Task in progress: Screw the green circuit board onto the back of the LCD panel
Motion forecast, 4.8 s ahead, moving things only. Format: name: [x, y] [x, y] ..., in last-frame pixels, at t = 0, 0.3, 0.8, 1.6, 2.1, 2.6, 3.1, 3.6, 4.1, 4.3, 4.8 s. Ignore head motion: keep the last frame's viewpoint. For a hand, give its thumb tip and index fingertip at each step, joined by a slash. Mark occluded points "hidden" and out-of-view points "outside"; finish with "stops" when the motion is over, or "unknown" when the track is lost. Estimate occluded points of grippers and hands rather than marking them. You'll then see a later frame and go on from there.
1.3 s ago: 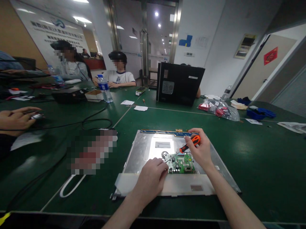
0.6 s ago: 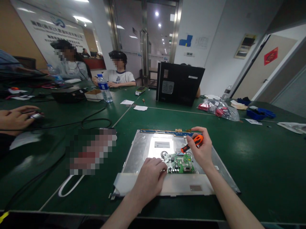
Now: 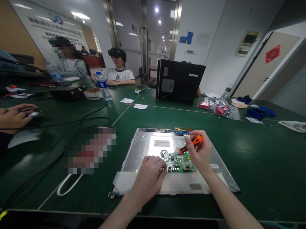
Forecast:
orange and black screwdriver: [188, 146] [187, 151] [184, 154] [181, 155] [179, 155] [176, 153] stops
right hand: [186, 139]/[189, 137] [186, 143]/[188, 141] [181, 147]/[183, 144] [178, 148]/[181, 144] [176, 156]/[177, 143] [173, 156]/[174, 140] [173, 156]/[173, 140] [173, 154]/[174, 141] [174, 154]/[176, 139] stops

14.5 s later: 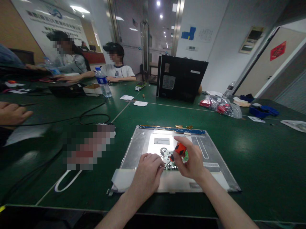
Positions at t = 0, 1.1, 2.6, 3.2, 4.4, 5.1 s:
orange and black screwdriver: [177, 153] [177, 153] [177, 153] [178, 153] [173, 150] [170, 150]
right hand: [175, 153]/[174, 139] [175, 154]/[174, 140] [178, 155]/[174, 140] [178, 154]/[175, 140] [164, 147]/[178, 148] [158, 149]/[172, 146]

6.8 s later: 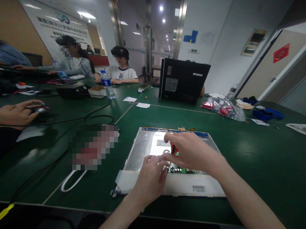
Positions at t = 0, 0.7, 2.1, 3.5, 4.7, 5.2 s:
right hand: [163, 154]/[168, 148] [170, 153]/[169, 145] [168, 148]/[172, 146] [171, 155]/[170, 147] [173, 152]/[170, 147] [170, 156]/[170, 148]

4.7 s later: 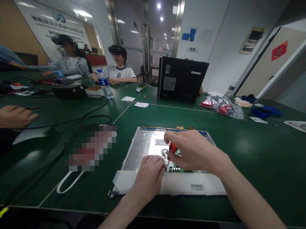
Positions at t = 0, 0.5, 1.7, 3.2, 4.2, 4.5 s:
right hand: [171, 151]/[168, 146] [167, 155]/[168, 147] [165, 155]/[170, 149] [172, 154]/[165, 150] [170, 153]/[163, 149] [169, 154]/[162, 149]

